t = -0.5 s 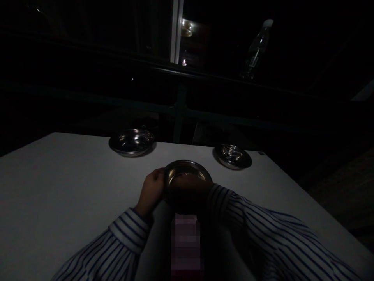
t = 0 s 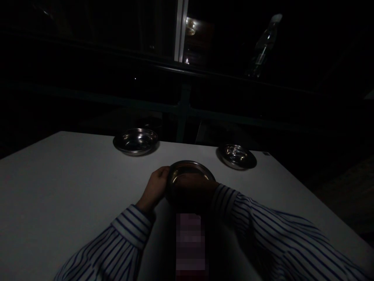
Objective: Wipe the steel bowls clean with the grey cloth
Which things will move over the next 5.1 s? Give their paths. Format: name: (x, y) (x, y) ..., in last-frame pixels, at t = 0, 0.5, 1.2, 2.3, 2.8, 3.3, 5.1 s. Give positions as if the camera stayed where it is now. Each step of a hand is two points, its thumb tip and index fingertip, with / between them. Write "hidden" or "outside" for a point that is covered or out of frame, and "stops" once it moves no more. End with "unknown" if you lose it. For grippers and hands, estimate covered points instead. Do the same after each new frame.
left hand: (171, 168)/(175, 169) (171, 170)/(175, 172) (168, 169)/(173, 172) (163, 175)/(166, 180) (170, 171)/(173, 169) (169, 171)/(174, 169) (169, 170)/(172, 167)

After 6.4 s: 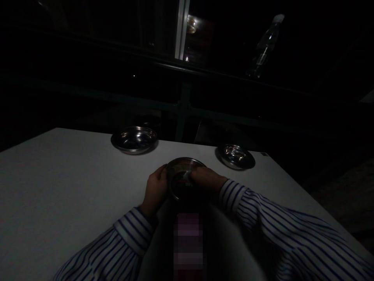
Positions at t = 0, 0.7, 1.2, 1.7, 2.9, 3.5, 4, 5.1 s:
grey cloth: (188, 177) (176, 178) (190, 178) hidden (172, 179) (177, 193) (186, 184) hidden
left hand: (168, 168)/(172, 166) (169, 169)/(172, 165) (169, 169)/(172, 165) (169, 169)/(172, 166) (165, 165)/(172, 167) (162, 165)/(164, 161) (163, 163)/(165, 159) (165, 163)/(166, 157)
right hand: (192, 183)/(189, 182) (178, 181)/(177, 177) (190, 186)/(187, 183) (174, 192)/(172, 184) (171, 175)/(167, 171) (175, 201)/(176, 195) (186, 192)/(183, 191) unknown

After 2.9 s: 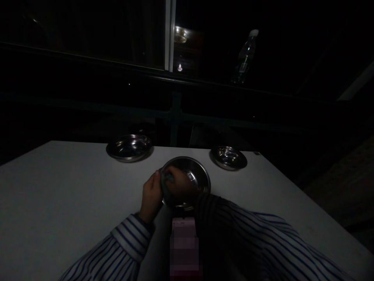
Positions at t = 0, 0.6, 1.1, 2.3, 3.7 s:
round steel bowl: (185, 184) (179, 181) (180, 179) stops
grey cloth: (167, 184) (173, 197) (181, 188) hidden (167, 175)
left hand: (159, 171)/(167, 172) (156, 170)/(159, 167) stops
right hand: (166, 180)/(162, 176) (171, 205)/(172, 199) (182, 196)/(179, 195) unknown

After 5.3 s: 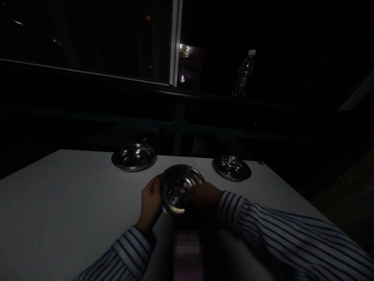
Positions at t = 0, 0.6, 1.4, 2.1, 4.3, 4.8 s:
left hand: (159, 179)/(163, 176) (159, 181)/(164, 179) (163, 191)/(165, 188) (162, 191)/(165, 186) (157, 188)/(155, 183) (158, 188)/(156, 183)

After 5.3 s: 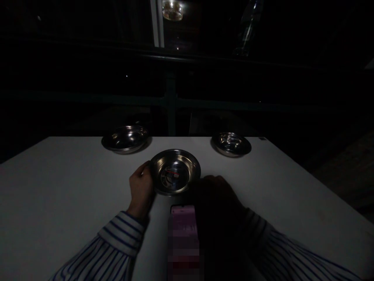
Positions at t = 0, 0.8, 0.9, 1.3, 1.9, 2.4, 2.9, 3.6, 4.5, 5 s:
grey cloth: hidden hidden hidden hidden hidden (204, 178) (205, 180) (205, 177) (197, 163) (171, 155)
left hand: (151, 166)/(150, 162) (152, 165)/(154, 161) (153, 164)/(155, 162) (156, 165)/(157, 162) (157, 165)/(158, 163) (158, 164)/(160, 162) (157, 164)/(161, 162) stops
right hand: (186, 197)/(183, 191) (194, 198)/(191, 188) (194, 200)/(191, 190) (202, 191)/(197, 183) (200, 191)/(195, 184) (209, 184)/(199, 174) (205, 177)/(200, 172) (202, 171)/(202, 174) (195, 161)/(193, 163) (172, 156)/(169, 156)

